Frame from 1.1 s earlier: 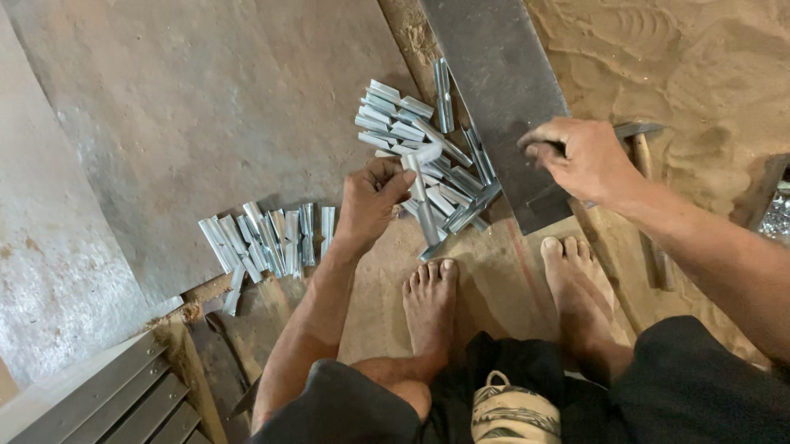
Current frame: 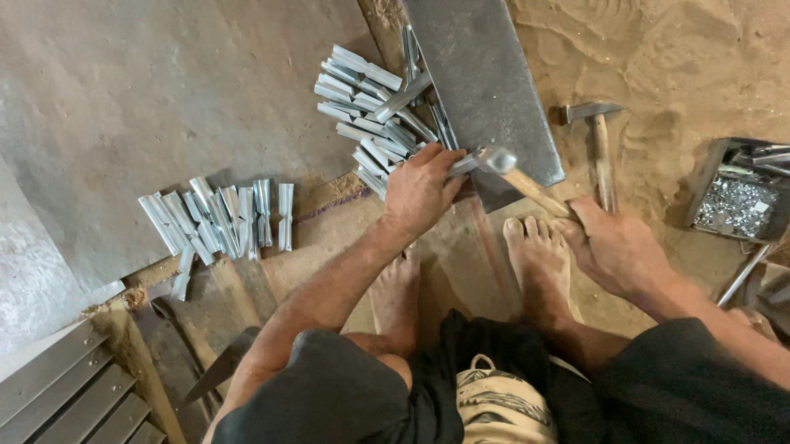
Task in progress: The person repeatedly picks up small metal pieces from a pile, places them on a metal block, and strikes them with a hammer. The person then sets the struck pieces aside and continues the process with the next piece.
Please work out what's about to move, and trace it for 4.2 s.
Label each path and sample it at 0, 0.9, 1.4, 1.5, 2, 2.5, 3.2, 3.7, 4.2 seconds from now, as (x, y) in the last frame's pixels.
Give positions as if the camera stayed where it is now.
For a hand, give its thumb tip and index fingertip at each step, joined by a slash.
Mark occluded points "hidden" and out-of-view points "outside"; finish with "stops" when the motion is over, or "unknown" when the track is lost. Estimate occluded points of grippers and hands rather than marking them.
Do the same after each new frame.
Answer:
large wooden-handled hammer: (538, 195) (590, 167) (571, 172) (580, 173) (548, 169) (549, 172) (565, 167) (543, 204) (543, 204)
notched silver metal piece: (454, 169) (464, 151) (466, 152) (466, 151) (463, 154) (464, 153) (446, 150) (413, 126) (392, 137)
left hand: (463, 180)/(461, 153) (472, 166)/(469, 136) (470, 167)/(470, 137) (468, 166)/(469, 136) (471, 167)/(466, 140) (471, 166)/(466, 140) (454, 159)/(443, 126) (428, 140)/(429, 126) (399, 156)/(411, 149)
right hand: (561, 224)/(576, 214) (601, 207)/(620, 207) (582, 209)/(602, 204) (583, 212)/(603, 205) (574, 210)/(591, 204) (576, 214)/(588, 211) (564, 200)/(573, 217) (595, 163)/(583, 155) (529, 129)/(521, 122)

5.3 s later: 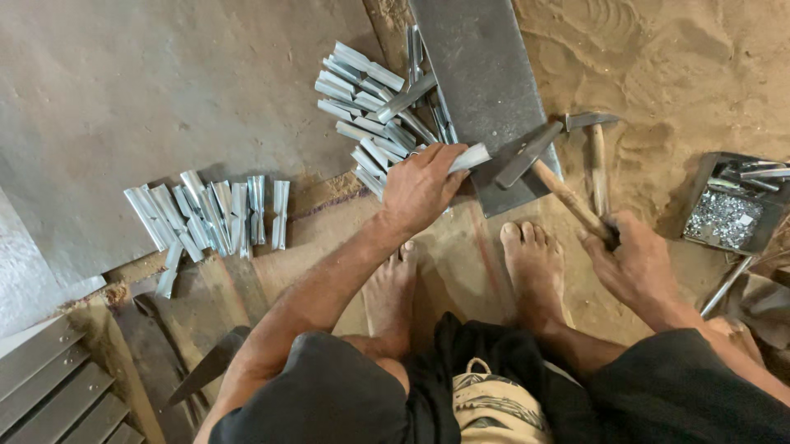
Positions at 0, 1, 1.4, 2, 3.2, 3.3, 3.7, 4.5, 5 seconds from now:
large wooden-handled hammer: (565, 195) (596, 175) (581, 174) (552, 168) (546, 167) (546, 175) (565, 184) (548, 220) (548, 220)
notched silver metal piece: (457, 164) (469, 141) (475, 140) (473, 144) (473, 144) (473, 147) (474, 145) (299, 206) (299, 206)
left hand: (465, 172)/(462, 145) (470, 155)/(468, 125) (473, 159)/(472, 130) (472, 159)/(471, 128) (473, 159)/(469, 130) (475, 160)/(470, 133) (478, 162)/(472, 134) (384, 207)/(384, 203) (417, 181)/(409, 145)
right hand: (587, 236)/(607, 235) (602, 211)/(620, 219) (594, 210)/(611, 214) (579, 213)/(601, 205) (576, 208)/(592, 206) (578, 213)/(586, 226) (557, 194)/(571, 199) (601, 183)/(589, 182) (515, 144)/(521, 140)

